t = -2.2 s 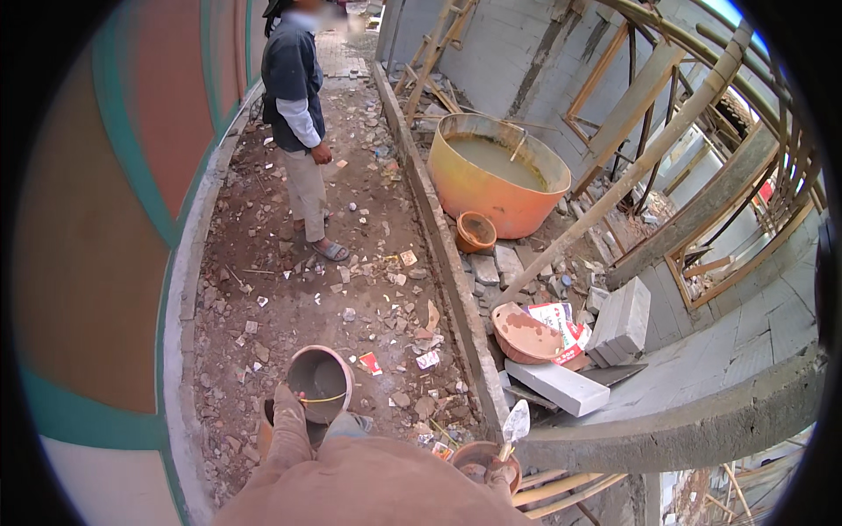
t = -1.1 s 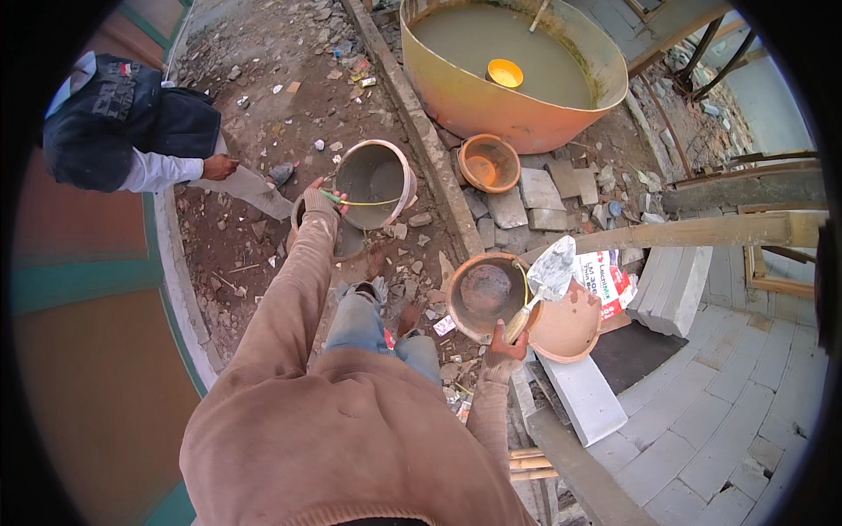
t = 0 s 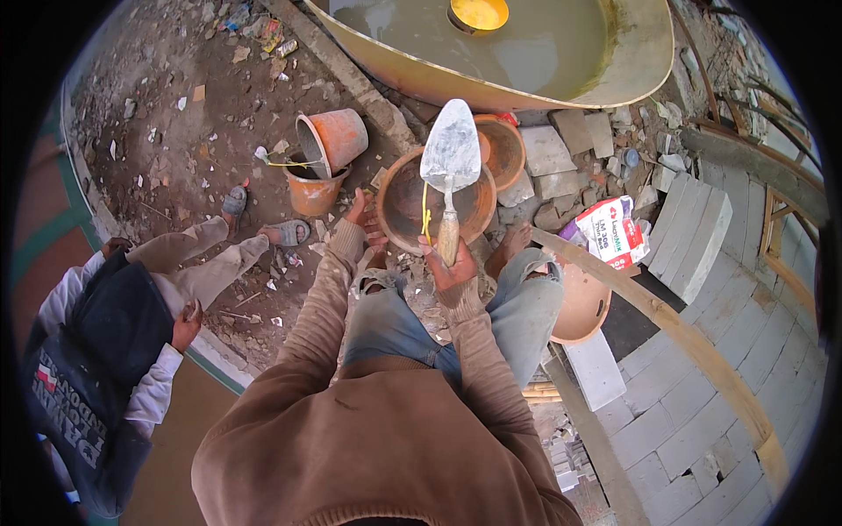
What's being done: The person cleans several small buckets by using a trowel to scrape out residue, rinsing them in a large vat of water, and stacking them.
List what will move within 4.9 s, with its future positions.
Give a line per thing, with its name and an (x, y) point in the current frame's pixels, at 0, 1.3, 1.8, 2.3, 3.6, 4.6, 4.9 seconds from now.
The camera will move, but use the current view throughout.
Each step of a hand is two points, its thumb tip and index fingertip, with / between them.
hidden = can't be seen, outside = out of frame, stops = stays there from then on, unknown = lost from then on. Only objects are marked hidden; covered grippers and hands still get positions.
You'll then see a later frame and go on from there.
orange bucket with yellow handle: (424, 200) (431, 229) (428, 229) (407, 191) (421, 182) (435, 223) (439, 209)
metal trowel with wooden handle: (450, 168) (435, 209) (481, 219) (404, 172) (525, 149) (458, 170) (610, 197)
left hand: (360, 191)/(372, 198) (410, 209)/(401, 214) (407, 234)/(398, 241) (421, 247)/(417, 240) (388, 209)/(382, 212) (465, 260)/(450, 242) (446, 252)/(440, 240)
right hand: (427, 251)/(434, 241) (470, 235)/(455, 215) (509, 249)/(515, 238) (458, 207)/(464, 189) (523, 212)/(533, 206) (455, 240)/(462, 226) (515, 246)/(528, 226)

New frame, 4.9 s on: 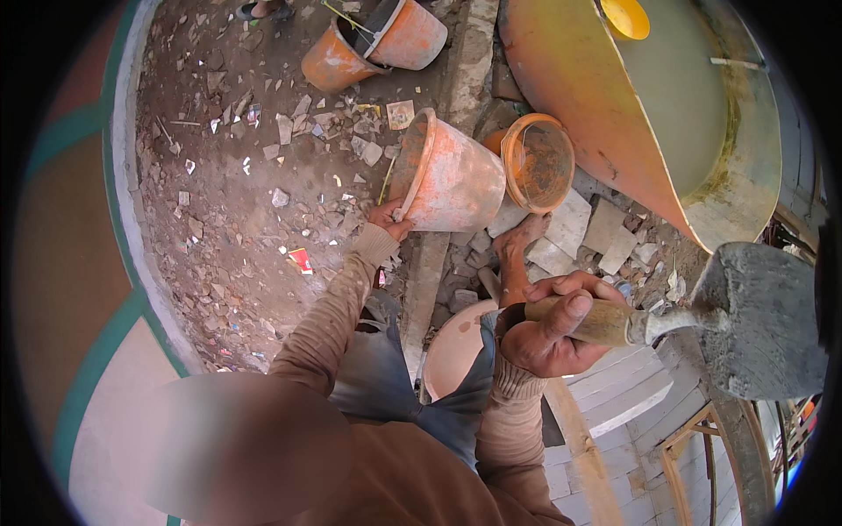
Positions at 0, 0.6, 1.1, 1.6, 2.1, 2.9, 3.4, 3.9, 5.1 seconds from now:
orange bucket with yellow handle: (445, 175) (452, 166) (452, 173) (425, 171) (433, 167) (422, 167) (420, 144) (420, 148) (382, 168)
metal trowel with wooden handle: (724, 321) (542, 155) (519, 184) (576, 246) (485, 191) (721, 256) (559, 167) (700, 167) (488, 189)
left hand: (412, 222)/(416, 206) (442, 231)/(432, 227) (446, 242)/(454, 224) (476, 223)/(469, 206) (352, 161)/(375, 178) (346, 171)/(381, 171) (369, 177)/(391, 165) (339, 164)/(372, 155) (313, 153)/(343, 158)
right hand: (559, 278)/(581, 269) (507, 234)/(523, 241) (517, 244)/(531, 257) (556, 290)/(537, 299) (486, 264)/(506, 259) (623, 304)/(602, 273) (545, 270)/(529, 264) (586, 245)/(572, 265) (511, 285)/(495, 300)

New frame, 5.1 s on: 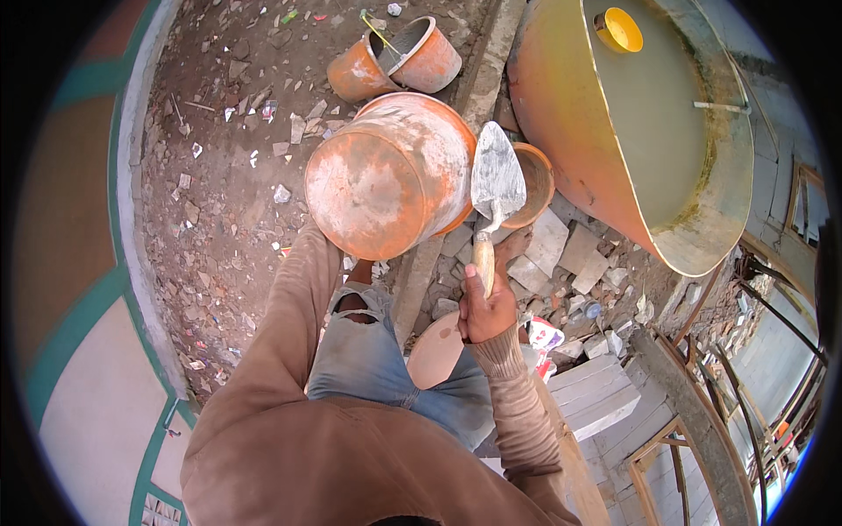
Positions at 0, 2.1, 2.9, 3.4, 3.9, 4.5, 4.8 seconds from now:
orange bucket with yellow handle: (389, 175) (447, 176) (412, 176) (412, 202) (401, 211) (449, 216) (464, 224)
metal trowel with wooden handle: (496, 195) (496, 213) (590, 256) (491, 227) (490, 227) (474, 243) (477, 241)
left hand: (331, 153)/(356, 161) (413, 192)/(402, 188) (405, 156)/(384, 155) (435, 257)/(437, 244) (434, 257)/(433, 238) (416, 224)/(395, 191) (424, 225)/(429, 201)
right hand: (510, 268)/(494, 282) (497, 288)/(515, 283) (526, 282)/(514, 291) (470, 285)/(484, 280) (471, 286)/(485, 279) (474, 287)/(487, 284) (456, 275)/(472, 263)

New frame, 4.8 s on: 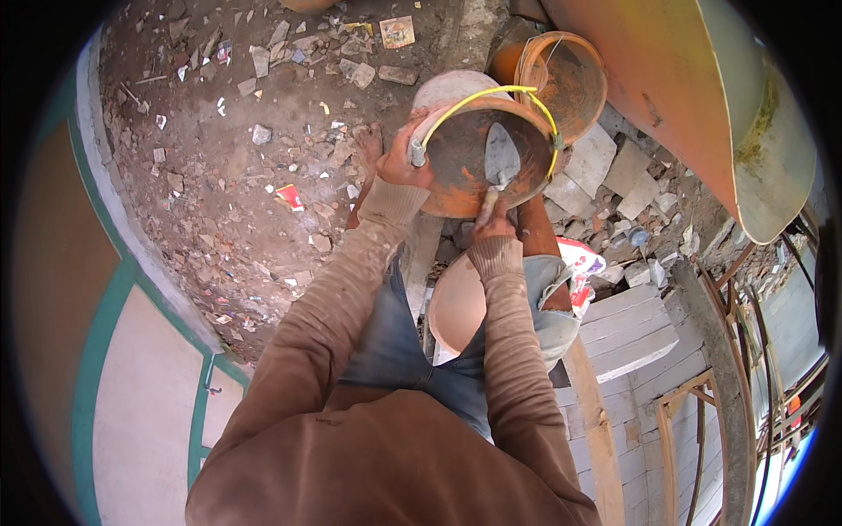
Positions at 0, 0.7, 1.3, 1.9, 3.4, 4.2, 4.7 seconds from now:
orange bucket with yellow handle: (479, 147) (487, 158) (458, 149) (495, 137) (496, 152) (482, 138) (473, 108)
metal trowel with wooden handle: (500, 163) (473, 179) (453, 180) (483, 173) (475, 181) (498, 150) (500, 120)
left hand: (423, 154)/(424, 121) (425, 160)/(433, 136) (398, 145)/(386, 129) (467, 146)/(510, 121) (467, 155)/(510, 134) (431, 134)/(420, 91) (411, 103)/(441, 64)
right hand: (476, 210)/(495, 192) (462, 204)/(474, 192) (447, 201)/(456, 190) (474, 198)/(487, 171) (450, 220)/(473, 196) (462, 192)/(481, 178) (468, 190)/(482, 160)

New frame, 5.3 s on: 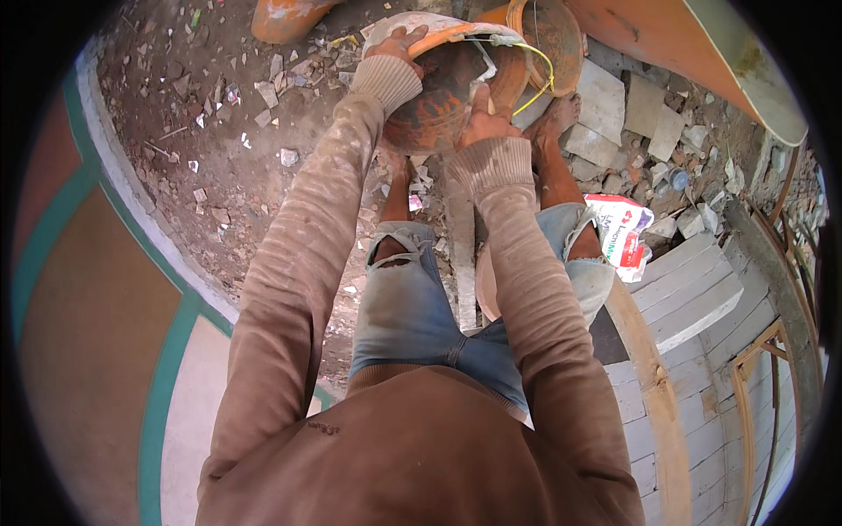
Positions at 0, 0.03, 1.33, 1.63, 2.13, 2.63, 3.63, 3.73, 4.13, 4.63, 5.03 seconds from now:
orange bucket with yellow handle: (447, 82) (456, 82) (447, 80) (453, 97) (459, 88) (455, 89) (443, 97) (436, 97) (426, 94) (440, 66) (437, 57)
metal trowel with wooden handle: (485, 66) (498, 73) (505, 94) (459, 93) (488, 101) (500, 86) (483, 122) (459, 120) (477, 92) (456, 81) (409, 82)
left hand: (420, 70)/(425, 28) (432, 73)/(437, 31) (399, 116)/(374, 73) (403, 90)/(394, 54) (437, 70)/(436, 33) (424, 71)/(431, 37) (394, 137)/(361, 103) (392, 126)/(364, 98) (382, 114)/(357, 83) (382, 86)/(375, 83) (359, 92)/(355, 83)
right hand: (451, 131)/(468, 116) (464, 134)/(481, 123) (511, 135)/(519, 127) (495, 149)/(495, 115) (494, 150)/(500, 129) (483, 153)/(494, 146) (474, 138)/(482, 131) (469, 151)/(477, 140) (497, 133)/(502, 121) (455, 140)/(464, 120) (427, 119)/(436, 101)

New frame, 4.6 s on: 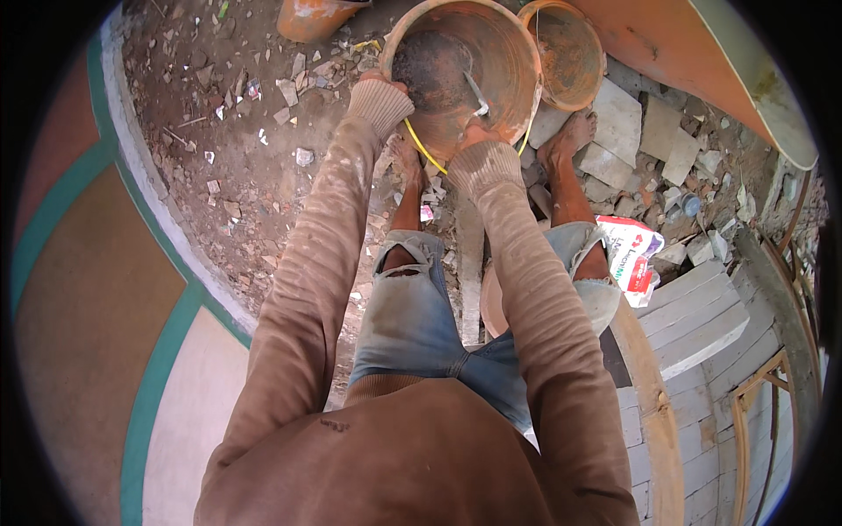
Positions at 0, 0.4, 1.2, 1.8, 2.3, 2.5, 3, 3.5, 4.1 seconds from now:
orange bucket with yellow handle: (460, 76) (458, 68) (483, 88) (503, 112) (495, 111) (501, 113) (506, 111) (486, 117) hidden
metal trowel with wooden handle: (475, 92) (428, 89) (469, 97) (503, 133) (502, 145) (516, 145) (505, 159) (501, 162) hidden
left hand: (402, 92)/(396, 88) (379, 96)/(376, 87) (419, 92)/(417, 69) (452, 153)/(447, 104) (442, 144)/(432, 98) (446, 149)/(440, 99) (453, 154)/(444, 105) (429, 148)/(422, 110) (105, 160)/(55, 161)
right hand: (470, 151)/(481, 131) (444, 127)/(453, 110) (491, 144)/(506, 133) (501, 161)/(505, 158) (514, 183)/(527, 171) (513, 185)/(529, 176) (497, 191)/(517, 182) (510, 222)/(522, 219) unknown

